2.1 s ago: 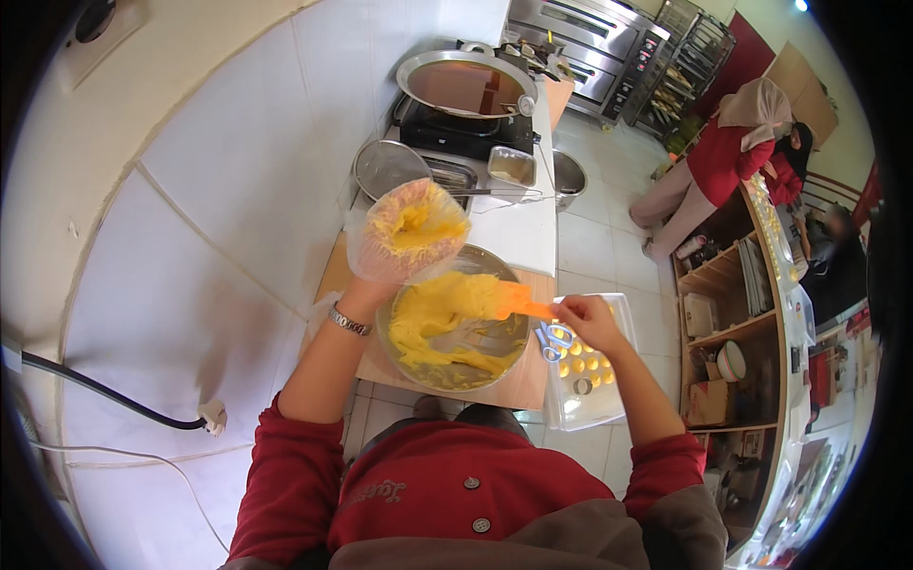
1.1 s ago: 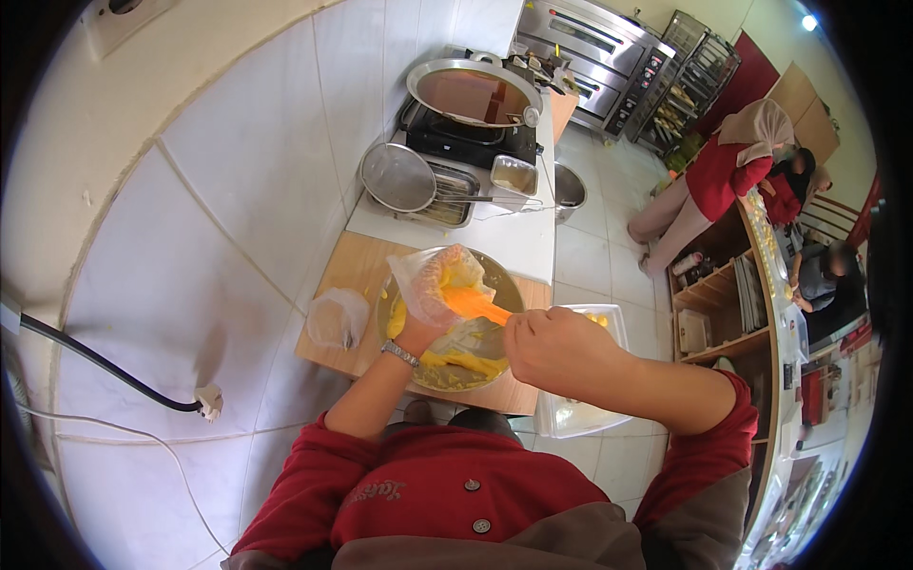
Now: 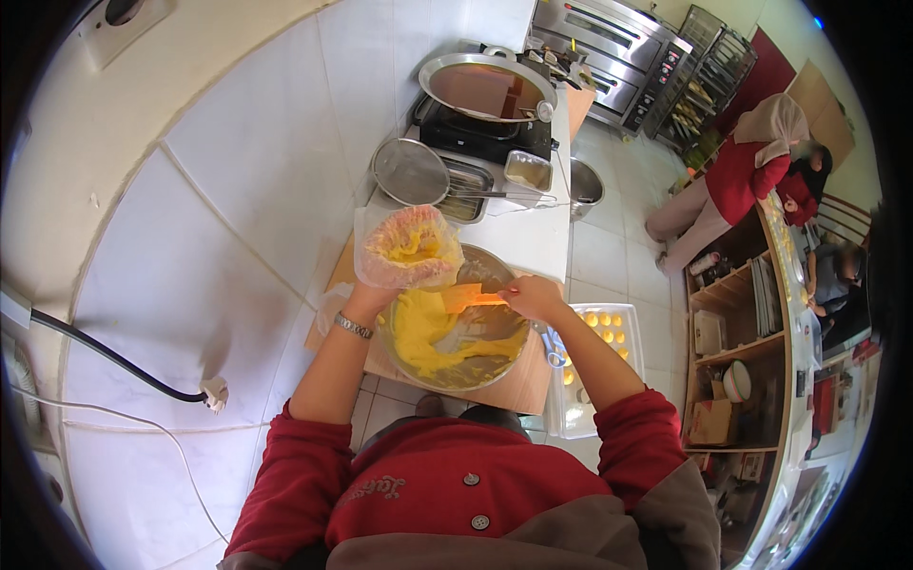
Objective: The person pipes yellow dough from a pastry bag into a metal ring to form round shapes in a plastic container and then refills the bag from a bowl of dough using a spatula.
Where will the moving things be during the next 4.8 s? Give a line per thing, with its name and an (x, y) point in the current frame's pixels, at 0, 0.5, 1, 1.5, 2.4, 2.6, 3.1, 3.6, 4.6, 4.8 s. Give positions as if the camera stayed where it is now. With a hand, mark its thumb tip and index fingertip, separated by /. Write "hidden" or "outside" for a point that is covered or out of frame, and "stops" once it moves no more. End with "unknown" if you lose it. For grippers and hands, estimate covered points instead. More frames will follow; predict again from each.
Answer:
orange spatula: (476, 298) (516, 297) (497, 252) (523, 314) (499, 319) stops
clear piping bag of yellow dough: (409, 248) (395, 247) (419, 265) (421, 268) (424, 273) (439, 268) (447, 269) (432, 257) (456, 266) (451, 270)
left hand: (439, 266)/(428, 216) (429, 265)/(412, 214) (457, 289)/(443, 233) (455, 288)/(443, 244) (441, 287)/(438, 255) (450, 275)/(453, 252) (449, 270)/(454, 253) (418, 251)/(431, 239) (473, 157)/(462, 193) (504, 159)/(480, 201)
right hand: (502, 295)/(510, 298) (559, 301)/(564, 312) (562, 263)/(575, 259) (619, 327)/(622, 323) (490, 243)/(483, 259) (514, 232)/(496, 240) (487, 244)/(481, 246) (462, 260)/(463, 256) (435, 288)/(445, 259) (462, 234)/(438, 233)

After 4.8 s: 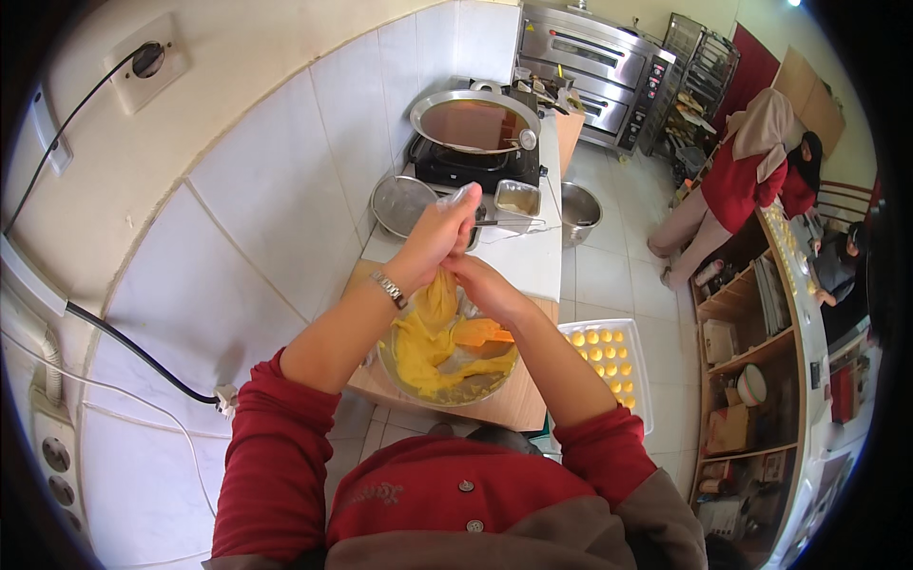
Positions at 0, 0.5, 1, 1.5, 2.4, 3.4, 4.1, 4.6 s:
clear piping bag of yellow dough: (439, 289) (436, 297) (443, 305) (438, 307) (471, 294) (503, 271) (464, 238) (451, 246)
clear piping bag with metal nozzle: hidden hidden hidden hidden (346, 336) (392, 331) (412, 282) (421, 278)
left hand: (478, 187)/(460, 225) (442, 172)/(441, 204) (449, 189)/(442, 227) (480, 236)/(465, 257) (365, 348)/(353, 329) (432, 345)/(425, 310) (482, 277)/(471, 263) (479, 278)/(461, 249)
right hand: (448, 257)/(430, 259) (436, 255)/(423, 268) (446, 272)/(431, 287) (438, 281)/(429, 300) (488, 244)/(477, 271) (564, 210)/(558, 245) (491, 165)/(493, 205) (437, 226)/(451, 236)

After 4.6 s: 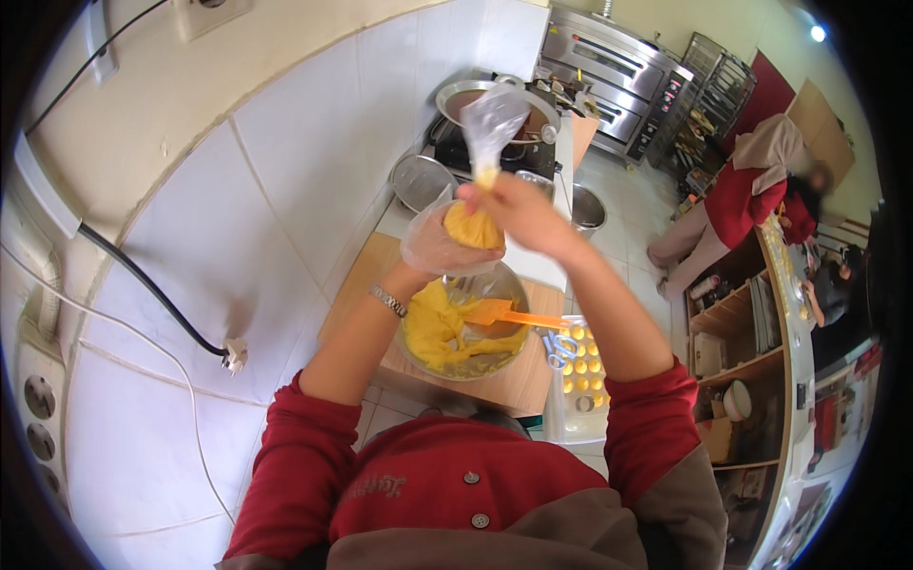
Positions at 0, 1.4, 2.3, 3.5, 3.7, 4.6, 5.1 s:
clear piping bag of yellow dough: (475, 219) (453, 243) (441, 255) (460, 266) (457, 271) (464, 270) (654, 323)
clear piping bag with metal nozzle: (451, 242) (439, 247) (439, 248) (460, 266) (457, 271) (464, 270) (651, 322)
left hand: (500, 252)/(482, 225) (474, 264)/(472, 243) (463, 231)/(456, 223) (471, 300)/(464, 250) (466, 294)/(456, 250) (394, 328)/(386, 312) (558, 366)/(549, 346)
right hand: (465, 198)/(475, 210) (456, 241)/(453, 224) (464, 233)/(463, 203) (445, 229)/(450, 245) (450, 228)/(459, 258) (432, 250)/(439, 257) (680, 302)/(681, 325)

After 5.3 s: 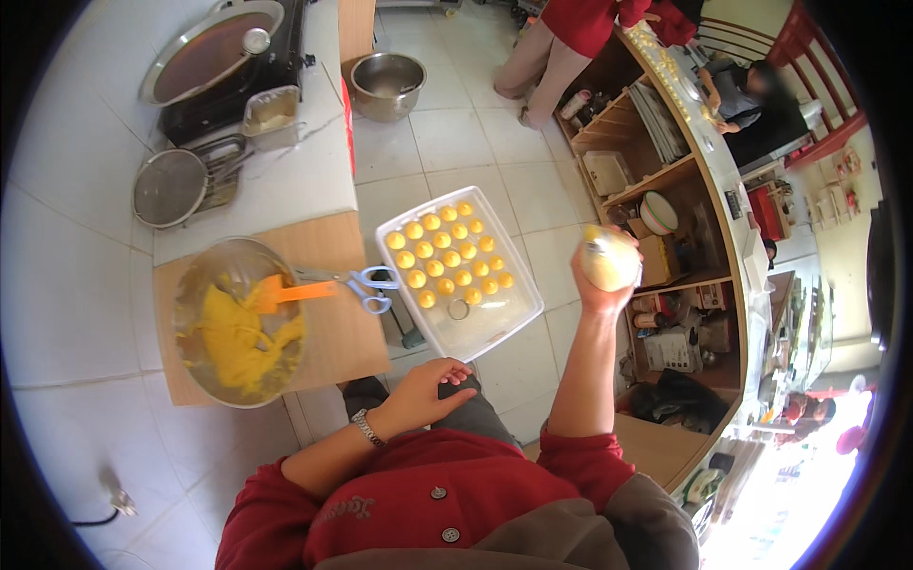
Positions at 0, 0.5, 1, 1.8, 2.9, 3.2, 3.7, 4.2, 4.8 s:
clear piping bag of yellow dough: (609, 261) (575, 283) (542, 284) (470, 305) (471, 308) (472, 308) (497, 298) (541, 298) (542, 298)
clear piping bag with metal nozzle: (609, 261) (571, 284) (539, 285) (469, 306) (470, 308) (470, 309) (495, 299) (538, 298) (539, 299)
small metal ring: (458, 309) (458, 309) (458, 309) (453, 312) (453, 312) (453, 312) (453, 312) (457, 311) (437, 323)
left hand: (471, 396)/(466, 375) (459, 335)/(438, 316) (462, 325)/(446, 309) (446, 397)/(438, 391) (450, 394)/(441, 389) (450, 394)/(442, 388) (454, 357)/(441, 345) (463, 324)/(448, 302) (444, 338)/(428, 320)
right hand: (635, 246)/(634, 250) (603, 257)/(605, 277) (577, 249)/(578, 274) (479, 276)/(487, 303) (481, 278)/(491, 303) (480, 278)/(492, 303) (526, 264)/(527, 287) (566, 271)/(571, 291) (569, 268)/(574, 290)

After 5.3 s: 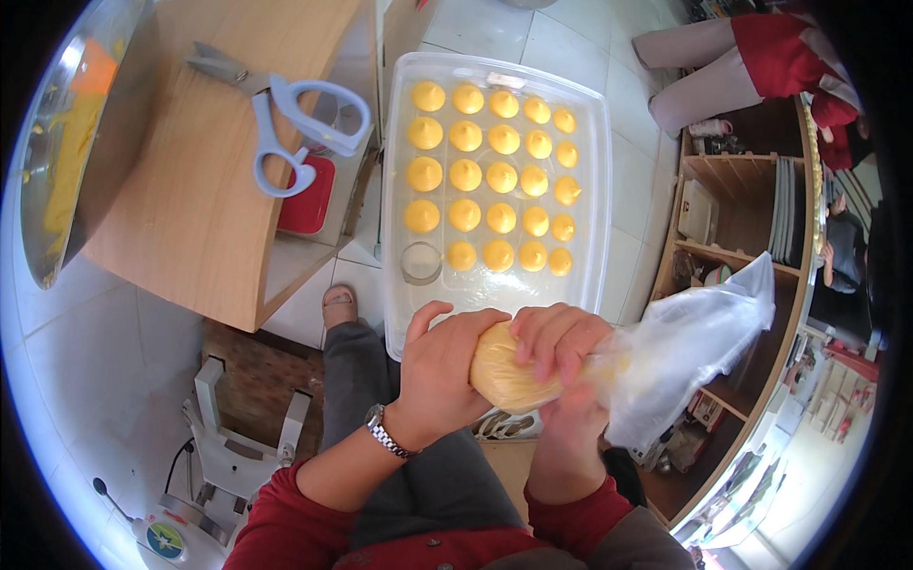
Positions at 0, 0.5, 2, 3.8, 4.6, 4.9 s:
clear piping bag of yellow dough: (519, 366) (464, 317) (442, 292) (612, 318) (625, 355) (606, 335)
clear piping bag with metal nozzle: (519, 366) (461, 314) (439, 291) (608, 315) (623, 353) (606, 334)
small metal ring: (421, 262) (421, 262) (421, 262) (472, 296) (556, 306) (557, 305)
left hand: (513, 364)/(505, 311) (433, 352)/(392, 299) unknown
right hand: (617, 327)/(578, 384) (598, 337)/(522, 352) (485, 273)/(475, 315) (656, 314)/(645, 331) (695, 378)/(655, 390) (663, 339)/(621, 358)

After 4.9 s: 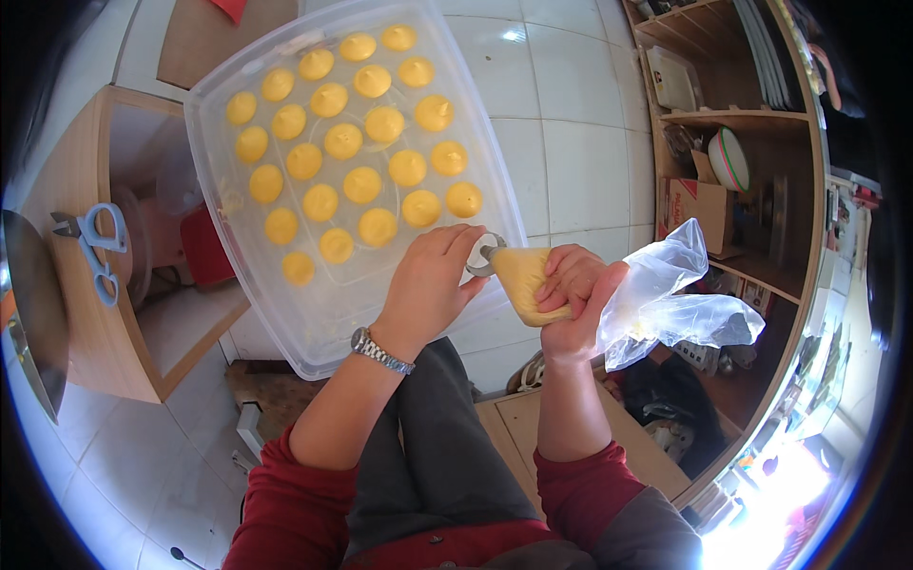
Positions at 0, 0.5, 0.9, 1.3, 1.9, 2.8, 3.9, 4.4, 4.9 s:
clear piping bag of yellow dough: (532, 285) (527, 285) (527, 287) (530, 286) (610, 306) (519, 384) (473, 293) stops
clear piping bag with metal nozzle: (531, 284) (526, 284) (526, 285) (528, 285) (604, 303) (519, 384) (470, 292) stops
small metal ring: (484, 254) (485, 252) (485, 252) (486, 253) (432, 265) (442, 258) stops
left hand: (478, 280)/(483, 232) (481, 278)/(485, 232) (481, 280)/(484, 231) (482, 279)/(486, 231) (437, 287)/(426, 244) (515, 355)/(517, 310) (337, 301)/(306, 273) (344, 300)/(318, 274) (363, 300)/(343, 270)
right hand: (625, 267)/(570, 309) (615, 264)/(566, 307) (610, 262)/(571, 307) (599, 268)/(573, 298) (714, 302)/(677, 341) (571, 453)/(538, 381) (546, 285)/(521, 314) (568, 286)/(526, 324) (571, 287)/(529, 325)

